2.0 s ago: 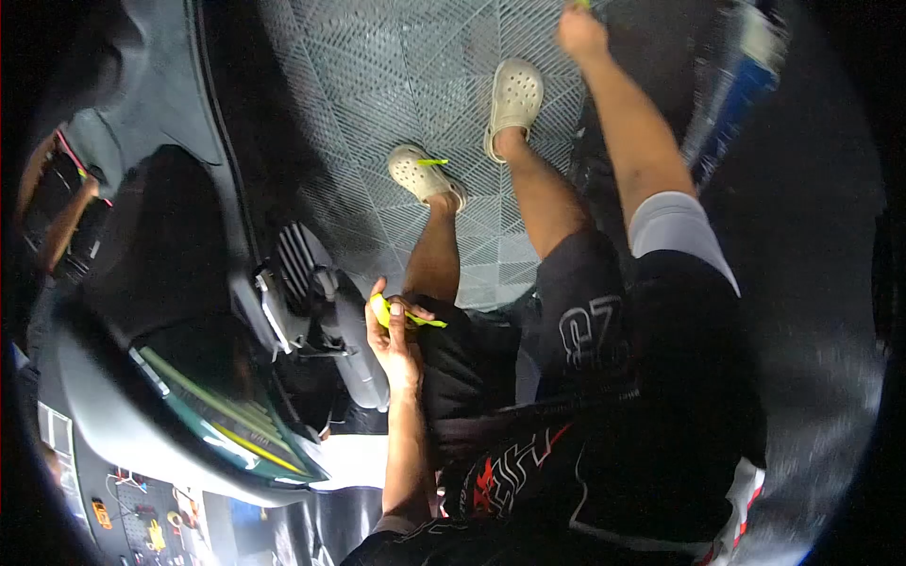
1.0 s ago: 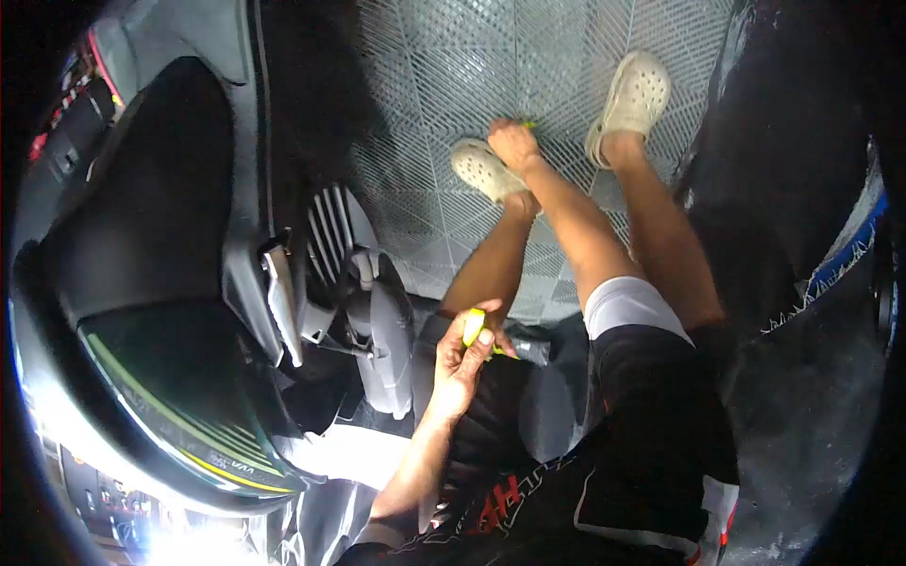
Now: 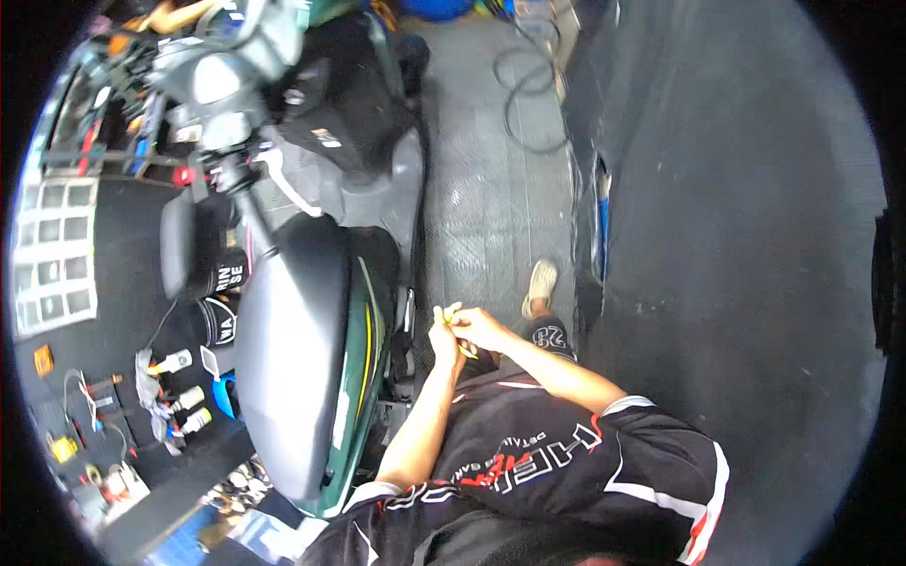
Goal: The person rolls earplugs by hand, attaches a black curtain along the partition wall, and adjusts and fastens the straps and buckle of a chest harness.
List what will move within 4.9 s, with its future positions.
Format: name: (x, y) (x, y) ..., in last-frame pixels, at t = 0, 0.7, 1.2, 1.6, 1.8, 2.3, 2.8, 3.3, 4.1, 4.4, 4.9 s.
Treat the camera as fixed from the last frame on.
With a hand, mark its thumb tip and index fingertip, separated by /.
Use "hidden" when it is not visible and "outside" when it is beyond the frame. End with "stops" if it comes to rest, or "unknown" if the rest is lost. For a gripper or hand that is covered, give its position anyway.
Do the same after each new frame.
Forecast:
bunch of yellow-green tape scraps: (454, 331) (389, 482) outside outside outside outside outside (190, 450) (141, 354) (160, 329) (216, 299)
left hand: (435, 304)/(460, 303) (361, 496)/(366, 492) outside outside outside outside outside (183, 443)/(185, 447) (135, 345)/(138, 342) (155, 313)/(159, 314) (217, 290)/(218, 291)
right hand: (452, 324)/(449, 330) (383, 467)/(383, 464) outside outside/(364, 564) (331, 557)/(334, 553) (304, 523)/(309, 518) (291, 533)/(292, 526) (209, 436)/(212, 426) (141, 356)/(144, 348) (150, 334)/(155, 328) (298, 297)/(305, 296)

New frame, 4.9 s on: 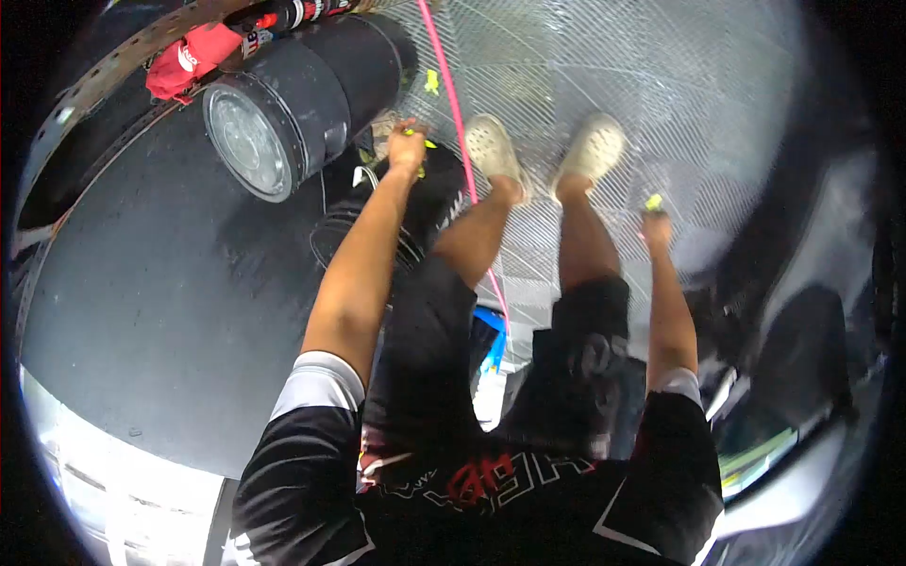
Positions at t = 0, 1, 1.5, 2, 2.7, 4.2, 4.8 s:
bunch of yellow-green tape scraps: (418, 147) (442, 120) (446, 135) (440, 154) (377, 524) (443, 512) hidden
left hand: (426, 122)/(417, 116) (448, 98)/(450, 97) (447, 105)/(451, 121) (437, 118)/(447, 129) (277, 496)/(325, 487) (442, 510)/(429, 495) (436, 500)/(425, 492)
right hand: (635, 209)/(645, 211) (644, 197)/(647, 205) (650, 196)/(649, 202) (655, 195)/(653, 201) (365, 519)/(349, 504) (443, 521)/(435, 516) (457, 531)/(440, 527)

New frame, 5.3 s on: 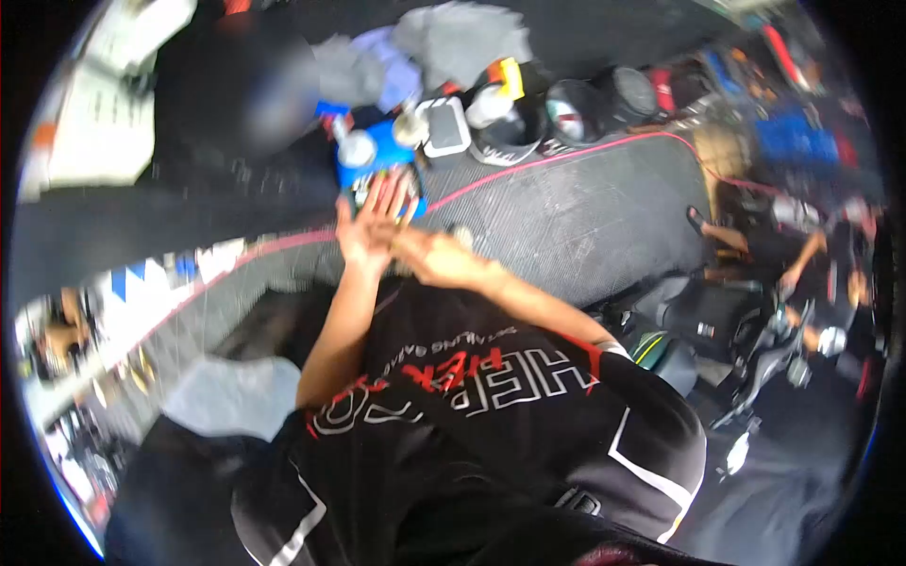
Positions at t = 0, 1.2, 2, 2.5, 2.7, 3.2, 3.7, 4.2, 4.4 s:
black curtain with clear strip: (184, 474) outside outside outside outside outside (243, 522) (233, 508) (218, 496)
right hand: (399, 256)/(384, 232) (385, 214)/(393, 212) (394, 194)/(398, 194) (402, 189)/(404, 190) (416, 186)/(417, 187) (451, 213)/(456, 214) (383, 234)/(378, 230) (105, 330)/(92, 310) (164, 362)/(164, 342)

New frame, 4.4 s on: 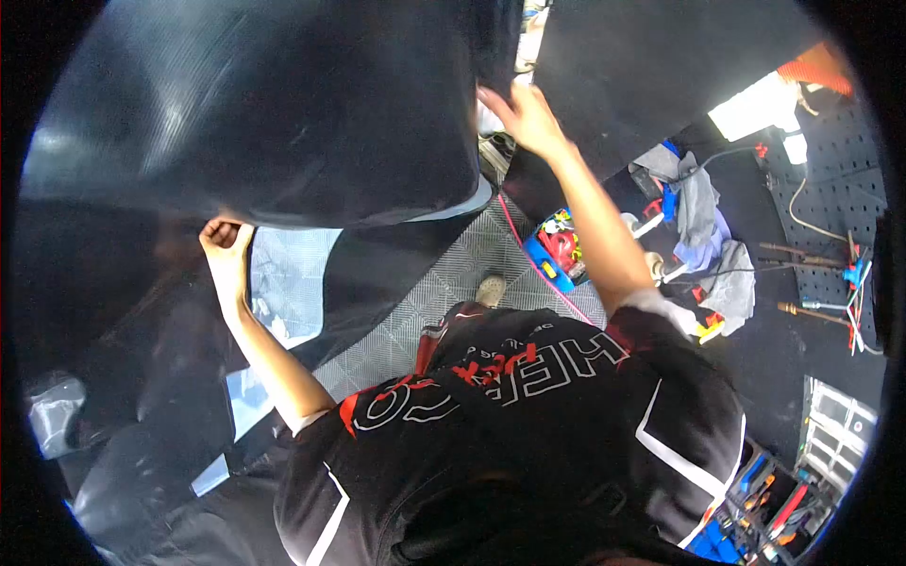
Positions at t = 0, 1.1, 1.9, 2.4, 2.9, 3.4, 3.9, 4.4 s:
black curtain with clear strip: (255, 163) (244, 62) outside hidden hidden hidden outside (298, 27)
left hand: (241, 215)/(223, 217) outside (565, 18)/outside unknown
right hand: (477, 91)/(486, 87) (493, 274)/(500, 267) (588, 166)/(593, 179) (590, 159)/(600, 171) (590, 157)/(597, 172) (583, 162)/(597, 179) (583, 277)/(586, 278) (532, 394)/(535, 396)

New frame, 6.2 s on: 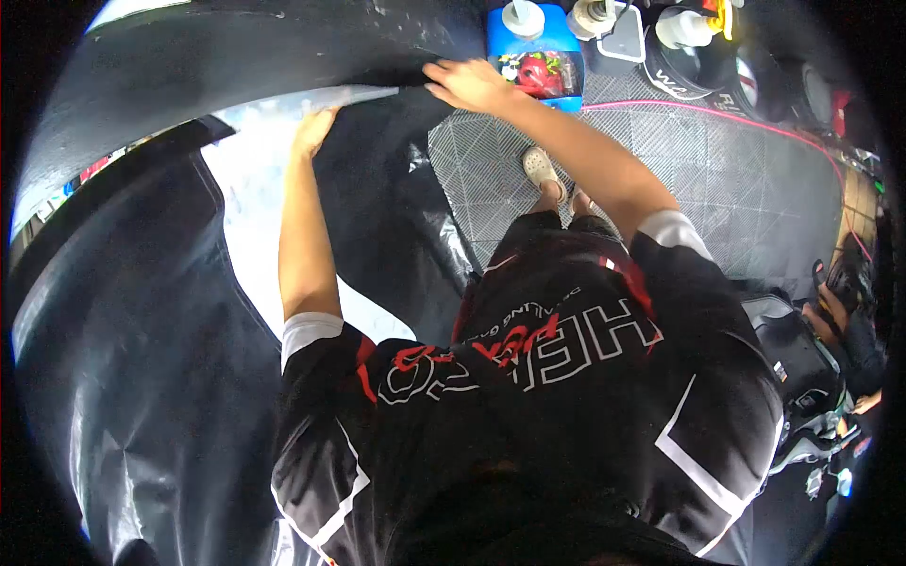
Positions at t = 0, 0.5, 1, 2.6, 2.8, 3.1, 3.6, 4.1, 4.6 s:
black curtain with clear strip: (191, 325) (159, 316) (186, 513) (124, 475) (119, 465) (117, 458) (115, 459) (117, 487) (120, 488)
left hand: (342, 89)/(338, 91) (364, 108)/(362, 99) (52, 343)/(46, 342) unknown
right hand: (435, 85)/(438, 73) (639, 244)/(642, 244) (602, 179)/(607, 178) unknown

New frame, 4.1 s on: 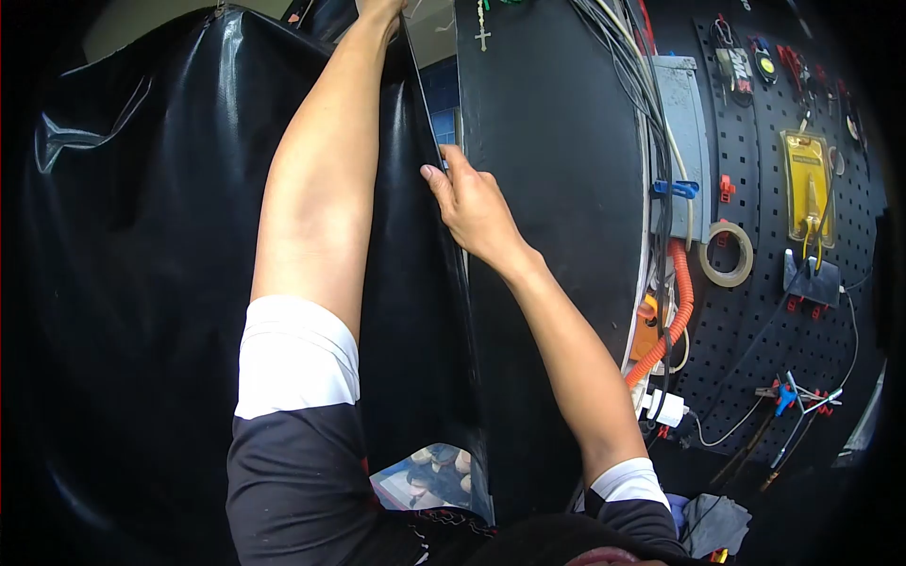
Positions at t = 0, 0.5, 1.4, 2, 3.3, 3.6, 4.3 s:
black curtain with clear strip: (212, 269) (204, 267) (176, 272) (264, 278) hidden (298, 231) (294, 219)
right hand: (429, 164)/(441, 156) (425, 175)/(437, 166) (369, 235)/(375, 220) (455, 269)/(466, 245) unknown

